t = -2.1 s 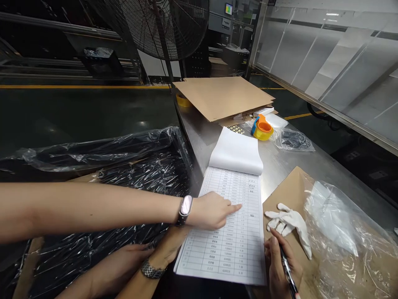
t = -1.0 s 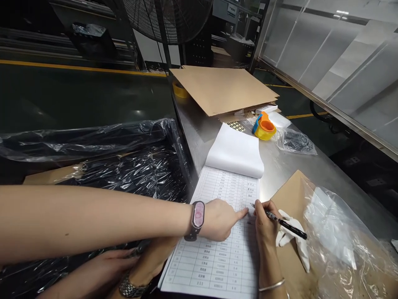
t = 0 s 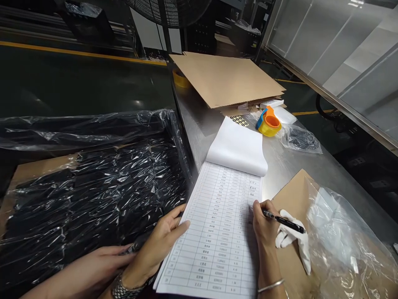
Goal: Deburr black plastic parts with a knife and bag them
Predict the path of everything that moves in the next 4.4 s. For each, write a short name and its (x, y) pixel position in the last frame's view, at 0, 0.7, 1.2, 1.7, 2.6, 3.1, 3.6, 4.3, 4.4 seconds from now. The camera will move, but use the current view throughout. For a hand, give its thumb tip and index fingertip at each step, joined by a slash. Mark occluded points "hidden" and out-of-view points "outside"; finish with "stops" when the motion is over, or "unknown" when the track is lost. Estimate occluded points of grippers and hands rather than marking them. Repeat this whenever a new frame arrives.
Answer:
right hand: (257, 202)/(261, 215) (258, 202)/(262, 216) (258, 202)/(262, 217) (259, 202)/(263, 217) (261, 203)/(263, 218) (262, 204)/(266, 218) stops

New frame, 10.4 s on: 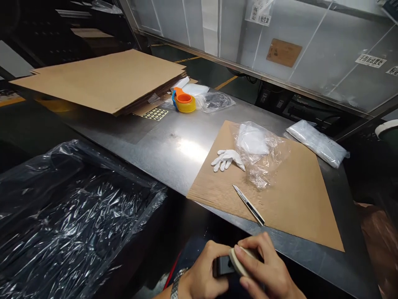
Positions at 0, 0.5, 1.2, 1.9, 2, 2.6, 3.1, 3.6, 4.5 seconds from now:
black plastic shell: (225, 266) (233, 249) (225, 267) (233, 253) (235, 251) (228, 251) (224, 240) (227, 241) (231, 242)
beige wedge-shaped pad: (241, 263) (248, 243) (236, 244) (250, 236) (236, 263) (236, 266) (265, 246) (276, 230) (290, 210)
left hand: (236, 283)/(234, 282) (234, 257)/(245, 221) (229, 221)/(252, 244) unknown
right hand: (241, 285)/(230, 250) (248, 254)/(246, 231) (245, 258)/(234, 239) (250, 254)/(240, 233) (242, 266)/(231, 247) (236, 281)/(229, 261) (265, 253)/(264, 240) (272, 204)/(273, 196) (247, 200)/(245, 198)

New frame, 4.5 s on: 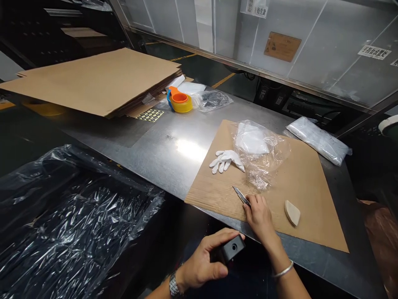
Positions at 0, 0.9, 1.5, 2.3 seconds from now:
black plastic shell: (231, 251) (214, 234) (213, 234) (216, 247)
left hand: (226, 270)/(241, 235) (205, 213)/(218, 210) (203, 213)/(217, 210) (209, 220)/(224, 217)

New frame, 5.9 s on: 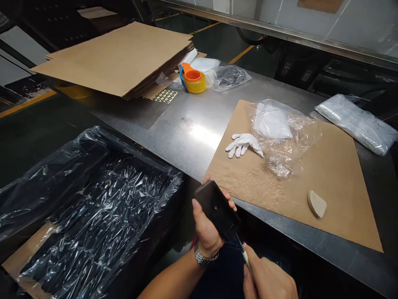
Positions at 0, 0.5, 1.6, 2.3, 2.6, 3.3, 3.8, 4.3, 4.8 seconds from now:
black plastic shell: (217, 210) (213, 212) (215, 212) (226, 214) (227, 214) stops
utility knife: (248, 262) (239, 263) (240, 262) (266, 251) (258, 260) (256, 259) (255, 259) (260, 255) (256, 255)
left hand: (196, 196)/(209, 177) (188, 203)/(204, 180) (191, 205)/(205, 182) (214, 189)/(229, 179) (216, 189)/(231, 180) (213, 191)/(227, 181) (214, 191)/(228, 180) (219, 189)/(231, 183) (222, 189)/(233, 182)
right hand: (250, 264)/(243, 247) (248, 263)/(238, 247) (251, 264)/(241, 247) (268, 259)/(258, 240) (262, 264)/(256, 245) (259, 263)/(255, 245) (259, 262)/(256, 246) (263, 261)/(259, 249) (259, 258)/(260, 265)

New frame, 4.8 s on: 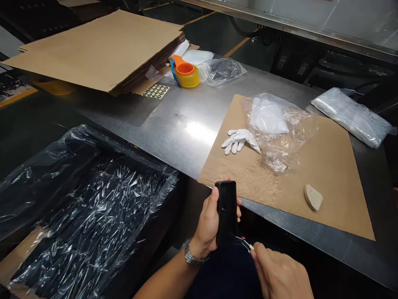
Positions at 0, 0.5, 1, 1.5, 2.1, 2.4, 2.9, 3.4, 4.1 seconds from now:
black plastic shell: (226, 213) (227, 212) (224, 208) (227, 211) (240, 224) (246, 241) (241, 225) (248, 207) hidden
utility knife: (254, 251) (247, 254) (274, 242) (277, 188) stops
left hand: (218, 186)/(230, 179) (218, 192)/(229, 178) (216, 183)/(236, 192) (221, 185)/(239, 194) (239, 196)/(248, 212) (244, 205)/(265, 238) (232, 195)/(254, 210) (249, 192)/(260, 201) unknown
right hand: (257, 254)/(257, 260) (245, 251)/(245, 275) (268, 218)/(258, 222) (274, 183)/(275, 174) (232, 254)/(239, 242) (253, 206)/(252, 193) (245, 236)/(246, 206) (268, 181)/(259, 199) (269, 130)/(271, 128)

